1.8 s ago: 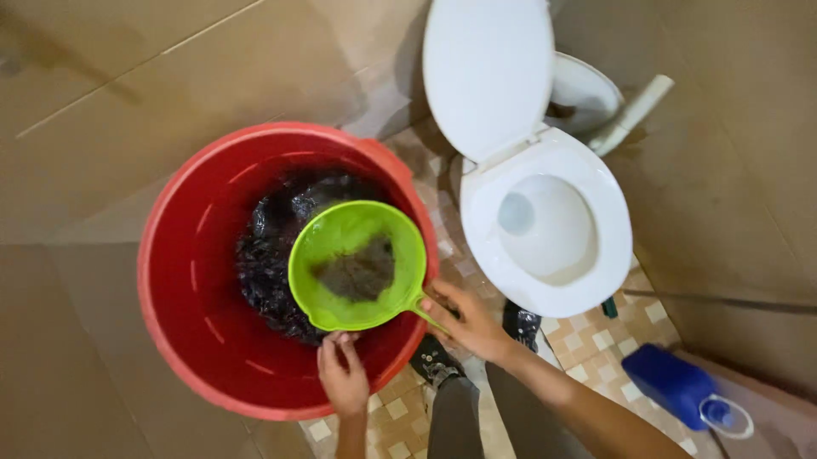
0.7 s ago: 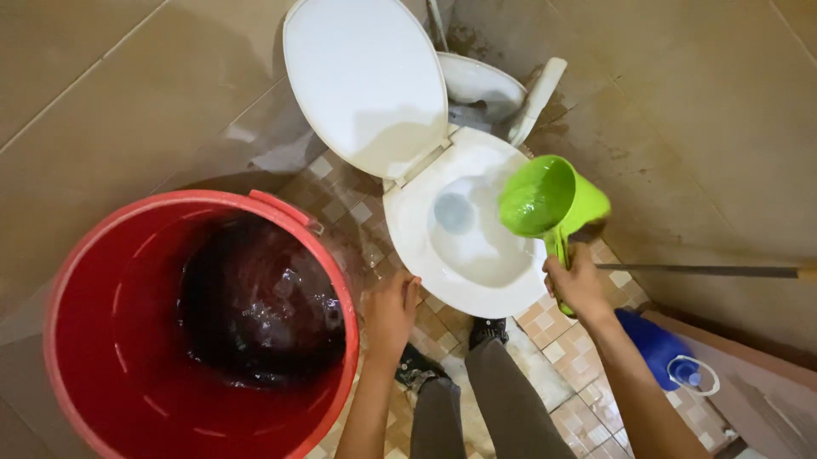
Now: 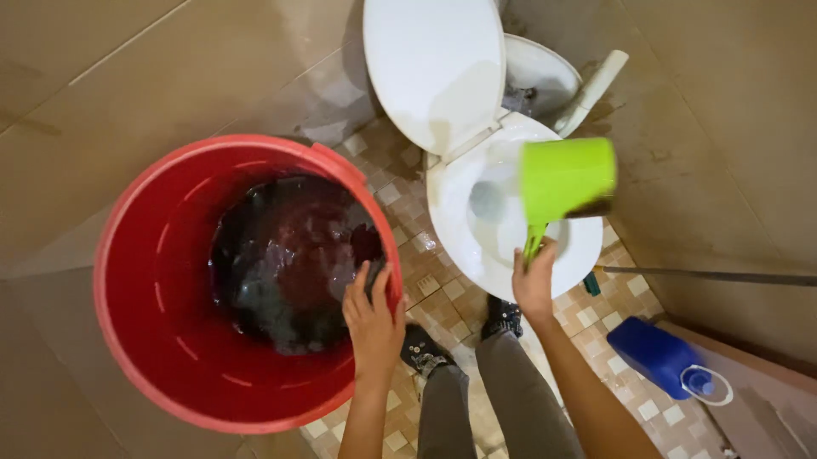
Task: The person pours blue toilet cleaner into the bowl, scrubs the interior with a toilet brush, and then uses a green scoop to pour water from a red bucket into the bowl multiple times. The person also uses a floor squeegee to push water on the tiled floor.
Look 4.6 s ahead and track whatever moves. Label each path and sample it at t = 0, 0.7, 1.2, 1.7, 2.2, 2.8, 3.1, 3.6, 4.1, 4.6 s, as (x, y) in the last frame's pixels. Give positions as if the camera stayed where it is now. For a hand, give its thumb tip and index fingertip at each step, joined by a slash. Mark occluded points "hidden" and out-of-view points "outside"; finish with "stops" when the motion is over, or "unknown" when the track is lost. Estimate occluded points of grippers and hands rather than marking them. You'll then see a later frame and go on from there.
green plastic water scoop: (566, 182) (281, 238) (325, 251) (303, 258) stops
long-handled green squeegee brush: (715, 274) (715, 274) (715, 274) (715, 274) (720, 295) (721, 343) (735, 400) (697, 403) (695, 351) (622, 312)
left hand: (404, 299)/(387, 266) (391, 336)/(363, 310) (382, 338)/(355, 314) (375, 342)/(351, 319) (506, 342)/(488, 317) (568, 386)/(550, 364) (551, 414)/(530, 393) (554, 424)/(530, 396) (527, 398)/(510, 369) (514, 387)/(502, 360)
right hand: (522, 251)/(541, 242) (332, 291)/(339, 280) (326, 295)/(337, 271) (551, 326)/(552, 305) (783, 317)/(784, 290) (789, 380)/(786, 377) outside outside/(813, 439) outside (729, 432)/(709, 377)

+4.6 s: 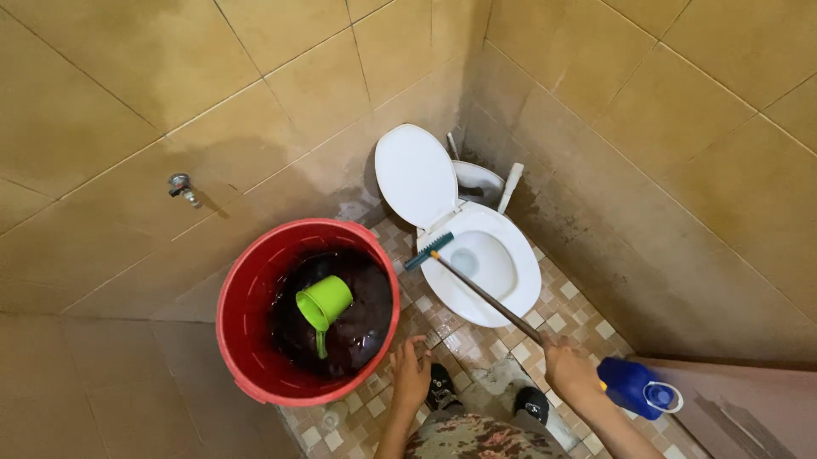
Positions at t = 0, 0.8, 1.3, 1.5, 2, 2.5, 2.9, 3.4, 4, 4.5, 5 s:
long-handled green squeegee brush: (500, 307) (496, 306) (487, 313) (497, 285) (471, 297) (483, 305) (488, 326) (474, 388) (451, 438) (431, 402) (404, 415)
left hand: (429, 353)/(422, 340) (431, 351)/(425, 335) (430, 352)/(427, 335) (432, 351)/(427, 335) (440, 355)/(434, 341) (461, 384)/(454, 374) (477, 399)/(473, 392) (447, 393)/(461, 393) (373, 458)/outside (344, 443)/(351, 444) (357, 423)/(360, 422)
right hand: (557, 359)/(545, 331) (548, 354)/(539, 327) (524, 360)/(523, 345) (528, 334)/(526, 322) (499, 341)/(506, 346) (537, 362)/(527, 336) (552, 378)/(541, 359) outside/(507, 447) outside (335, 381)/(333, 375) (317, 335)/(321, 336)

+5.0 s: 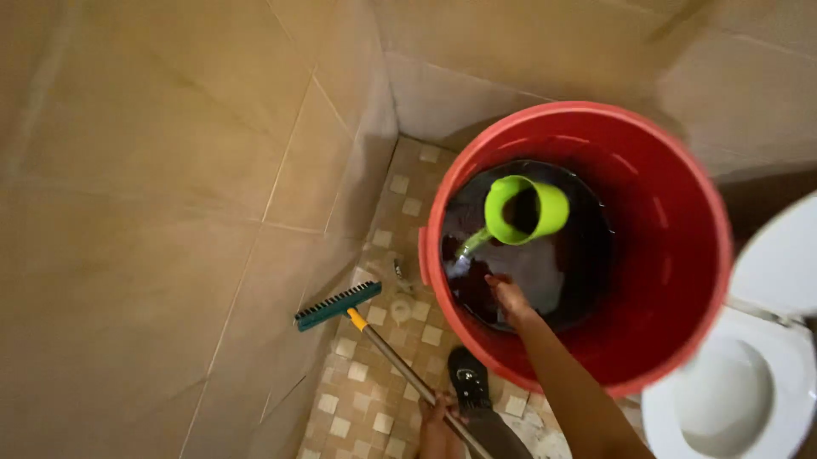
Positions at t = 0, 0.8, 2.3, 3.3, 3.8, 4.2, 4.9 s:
green plastic water scoop: (523, 212) (510, 200) (637, 435) outside outside (549, 268) (474, 233)
long-handled green squeegee brush: (428, 393) (419, 350) outside outside outside outside outside
left hand: (438, 391)/(436, 388) (419, 343)/(417, 338) outside outside outside (499, 458)/outside outside
right hand: (488, 277)/(485, 278) (507, 251)/(526, 231) outside outside outside (587, 415)/(607, 393) outside

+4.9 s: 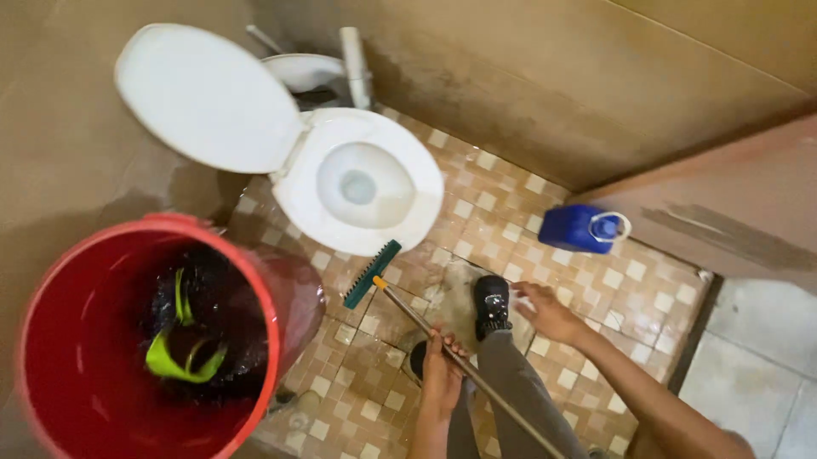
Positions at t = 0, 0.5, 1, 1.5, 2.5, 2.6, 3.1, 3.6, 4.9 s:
long-handled green squeegee brush: (462, 365) (516, 355) (550, 322) (539, 293) (516, 269) (510, 265) (505, 266) stops
blue cleaner jug: (577, 228) (577, 228) (577, 228) (575, 230) (523, 231) stops
blue jug cap: (606, 227) (606, 227) (606, 227) (600, 232) (535, 234) stops
left hand: (433, 334)/(443, 324) (493, 325)/(495, 316) (533, 296)/(538, 293) (540, 272)/(518, 266) (531, 260)/(518, 225) (525, 259)/(518, 226) (518, 260)/(517, 229) stops
right hand: (513, 306)/(511, 290) (610, 293)/(615, 282) (604, 258)/(609, 237) (587, 247)/(595, 227) (526, 235)/(539, 230) (526, 235)/(536, 229) (525, 240)/(536, 233) (531, 245)/(525, 229) (538, 245)/(532, 233)

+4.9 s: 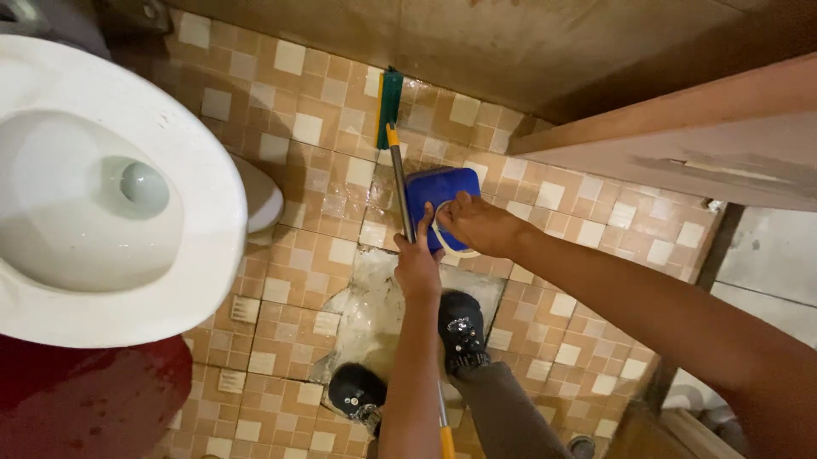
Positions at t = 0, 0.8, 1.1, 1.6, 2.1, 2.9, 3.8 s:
long-handled green squeegee brush: (419, 278) (427, 289) (424, 276) (423, 267) (426, 279) (419, 280) (393, 301)
blue jug cap: (451, 217) (449, 217) (449, 220) (451, 220) (446, 217) (443, 217) (422, 286)
left hand: (441, 252)/(427, 205) (447, 240)/(410, 210) (459, 248)/(422, 201) (460, 249)/(423, 200) (450, 249)/(421, 199) (445, 259)/(418, 205) (439, 298)/(410, 265)
right hand: (464, 231)/(451, 212) (432, 221)/(461, 210) (441, 226)/(447, 212) (460, 236)/(440, 233) (441, 232)/(446, 204) (429, 231)/(448, 196) (444, 278)/(441, 252)

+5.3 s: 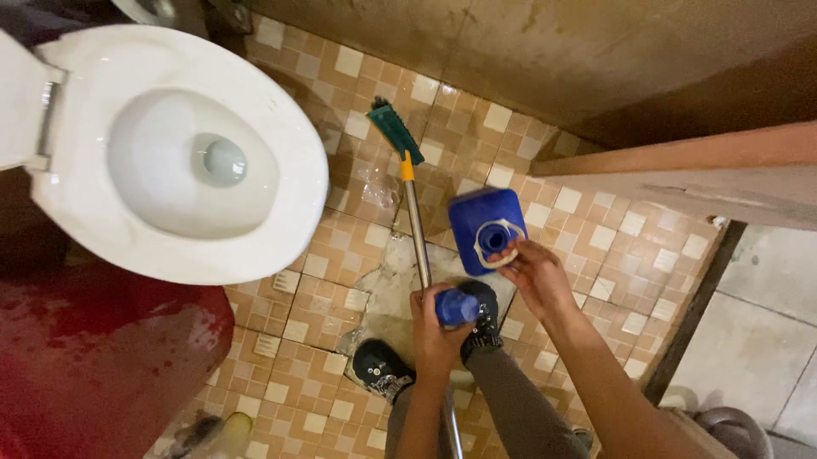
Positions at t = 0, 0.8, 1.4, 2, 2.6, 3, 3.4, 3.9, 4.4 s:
long-handled green squeegee brush: (428, 300) (444, 379) outside (25, 391) outside outside outside outside outside
blue cleaner jug: (486, 229) (429, 307) (381, 257) (300, 290) (251, 220) (176, 142) (142, 89) (94, 22) (61, 14)
blue jug cap: (456, 307) outside outside outside (71, 305) outside outside outside outside
left hand: (472, 321)/(448, 287) outside/(509, 440) unknown
right hand: (522, 242)/(510, 247) (521, 337)/(478, 311) (456, 284)/(424, 289) (434, 279)/(408, 283) (396, 191)/(410, 215) (332, 124)/(361, 148) (285, 73)/(317, 95) outside outside

